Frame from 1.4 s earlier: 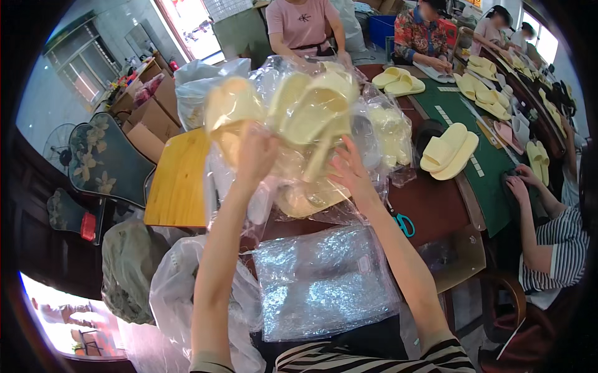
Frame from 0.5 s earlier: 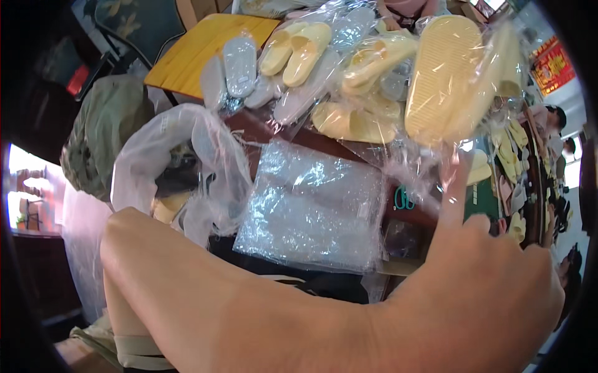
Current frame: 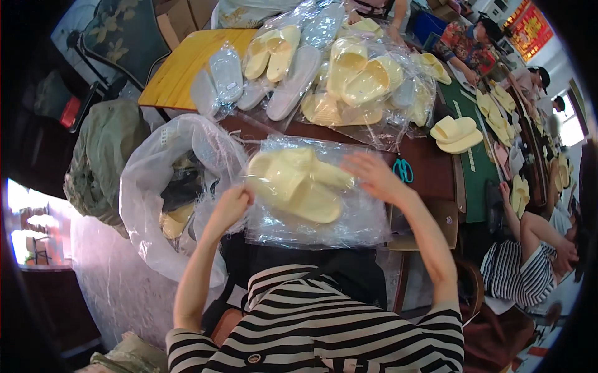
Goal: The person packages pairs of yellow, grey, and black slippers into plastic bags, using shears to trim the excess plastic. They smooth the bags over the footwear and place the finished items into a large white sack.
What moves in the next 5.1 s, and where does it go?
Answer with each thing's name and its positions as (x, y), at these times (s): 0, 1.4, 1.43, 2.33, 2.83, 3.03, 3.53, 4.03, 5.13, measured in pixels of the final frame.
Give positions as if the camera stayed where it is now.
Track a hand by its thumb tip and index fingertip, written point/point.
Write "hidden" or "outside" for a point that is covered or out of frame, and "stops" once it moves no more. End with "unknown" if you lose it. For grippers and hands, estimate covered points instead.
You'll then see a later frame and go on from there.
pair of yellow slippers: (297, 183) (320, 189) (319, 189) (317, 185) (329, 186) (353, 199) (343, 194) (368, 199) (467, 188)
left hand: (244, 195)/(251, 200) (261, 215)/(258, 194) (261, 215)/(258, 194) (274, 190)/(274, 169) (270, 182)/(272, 176) (275, 183)/(278, 178) (275, 160)/(273, 161) (270, 156)/(264, 149) (298, 233)/(288, 222)
right hand: (361, 183)/(346, 164) (373, 205)/(369, 193) (371, 208)/(367, 195) (351, 195)/(354, 172) (355, 192)/(353, 185) (383, 204)/(381, 199) (375, 197)/(373, 196) (397, 211)/(396, 208) (444, 191)/(455, 196)

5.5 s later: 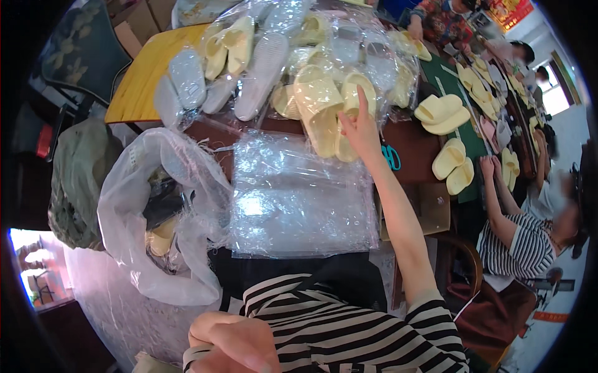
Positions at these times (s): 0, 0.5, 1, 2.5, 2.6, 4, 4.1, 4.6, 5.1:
pair of yellow slippers: (334, 110) (340, 83) (314, 143) (296, 193) (297, 193) (320, 189) (320, 189) (397, 199) (335, 161)
left hand: outside (283, 208)/(291, 181) (265, 189)/(261, 171) (240, 215)/(246, 183) (240, 214)/(247, 182) (240, 216)/(235, 189) (248, 198)/(240, 171) (275, 184)/(264, 160) (254, 171)/(253, 160)
right hand: (342, 115)/(356, 93) (371, 70)/(369, 68) (336, 139)/(326, 127) (364, 185)/(360, 185) (360, 191)/(356, 191) (353, 194)/(353, 187) (351, 196)/(349, 189) (423, 216)/(424, 212) (372, 183)/(372, 176)

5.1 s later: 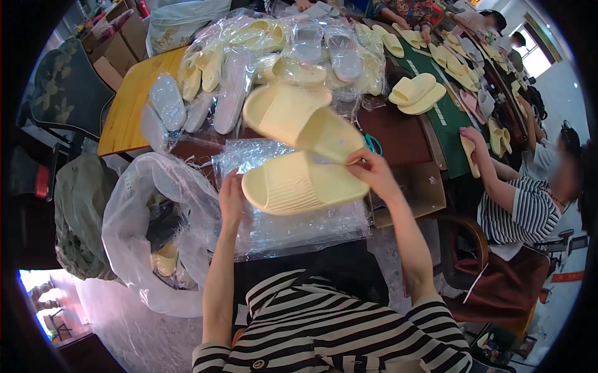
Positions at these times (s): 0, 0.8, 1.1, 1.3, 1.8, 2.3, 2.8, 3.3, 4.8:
pair of yellow slippers: (305, 154) (294, 178) stops
teal scissors: (373, 144) (373, 144) (373, 144) (373, 144) (373, 144) (373, 144) (367, 139) (336, 179) (371, 135)
left hand: (239, 179)/(237, 169) (293, 179)/(294, 158) (295, 176)/(291, 162) (295, 176)/(291, 165) (296, 180)/(291, 169) (300, 181)/(300, 177) (300, 177)/(299, 176) (302, 180)/(300, 177) (380, 230)/(388, 223)
right hand: (350, 171)/(349, 164) (317, 166)/(319, 164) (318, 164)/(317, 162) (317, 165)/(317, 162) (368, 160)/(369, 160) (364, 160)/(366, 158) (369, 150)/(375, 138) (341, 191)/(345, 172) (384, 196)/(377, 187)

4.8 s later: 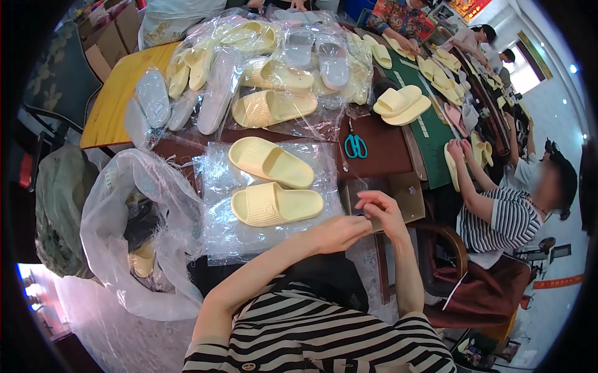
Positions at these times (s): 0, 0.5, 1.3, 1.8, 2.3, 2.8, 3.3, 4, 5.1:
pair of yellow slippers: (275, 184) (271, 183) (291, 181) (274, 163) (384, 177) (413, 152) (413, 152) hidden hidden
pair of grey slippers: (206, 97) (206, 97) (206, 97) (206, 97) (206, 97) (206, 97) (213, 94) (230, 76) (272, 184)
left hand: (361, 238)/(369, 231) (239, 169)/(243, 159) (236, 171)/(234, 154) (234, 177)/(229, 152) (231, 178)/(235, 159) (239, 201)/(239, 184) (262, 210)/(256, 185) (219, 192)/(217, 182) (222, 195)/(216, 183)
right hand: (366, 204)/(359, 195) (369, 185)/(368, 179) (319, 188)/(330, 193) (276, 159)/(283, 162) (405, 165)/(395, 170) (372, 135)/(374, 124) (226, 108)/(233, 99) (282, 87)/(267, 81) (314, 172)/(321, 163)

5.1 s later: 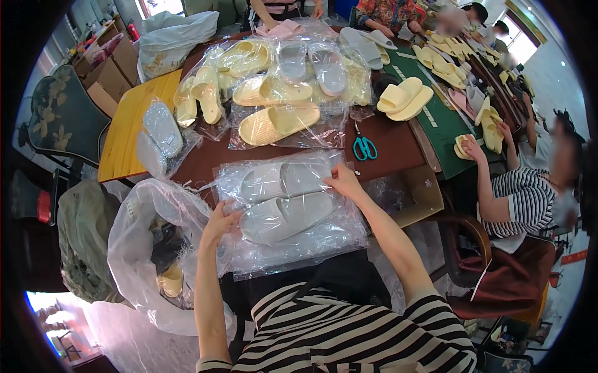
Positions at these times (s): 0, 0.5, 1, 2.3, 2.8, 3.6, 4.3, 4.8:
pair of grey slippers: (286, 198) (283, 200) (284, 201) (370, 207) (439, 150) (421, 144) stops
left hand: (240, 214)/(233, 202) (240, 213)/(233, 202) (235, 209)/(236, 206) (236, 201)/(237, 204) (230, 206)/(227, 204) (224, 217)/(217, 212) (224, 209)/(211, 190) (231, 226)/(214, 210)
right hand: (326, 180)/(332, 170) (324, 200)/(321, 170) (323, 204)/(317, 188) (407, 209)/(407, 202) (441, 171)/(444, 171) (348, 188)/(352, 175) (344, 187)/(350, 172) (266, 168)/(264, 155)

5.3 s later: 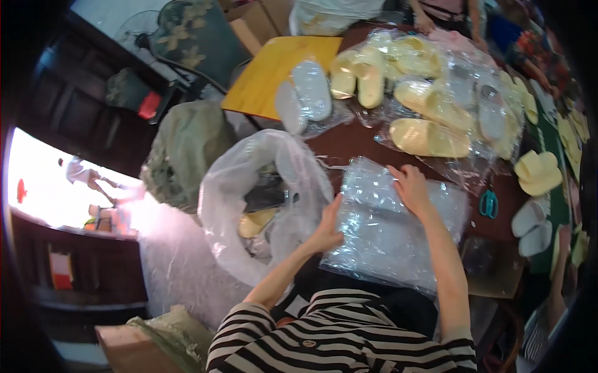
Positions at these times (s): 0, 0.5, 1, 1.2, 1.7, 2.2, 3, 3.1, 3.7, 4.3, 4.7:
bagged pair of grey slippers: (305, 96) (305, 96) (305, 96) (305, 96) (305, 96) (304, 94) (282, 109) (284, 110) (389, 162) (401, 221) (402, 219)
left hand: (340, 231)/(338, 195) (336, 238)/(335, 205) (320, 179)/(332, 167) (302, 183)/(309, 178) (297, 179)/(294, 168) (328, 130)/(326, 104) (233, 105)/(244, 85) (236, 105)/(247, 84) (408, 268)/(440, 249) (357, 216)/(362, 198) (362, 215)/(356, 191)
right hand: (396, 184)/(391, 166) (392, 180)/(387, 164) (382, 201)/(379, 183) (382, 201)/(379, 183) (382, 202)/(378, 183) (384, 203)/(380, 183) (371, 182)/(371, 159) (365, 173)/(368, 148) (452, 191)/(452, 166) (455, 205)/(462, 191) (437, 222)/(445, 204)

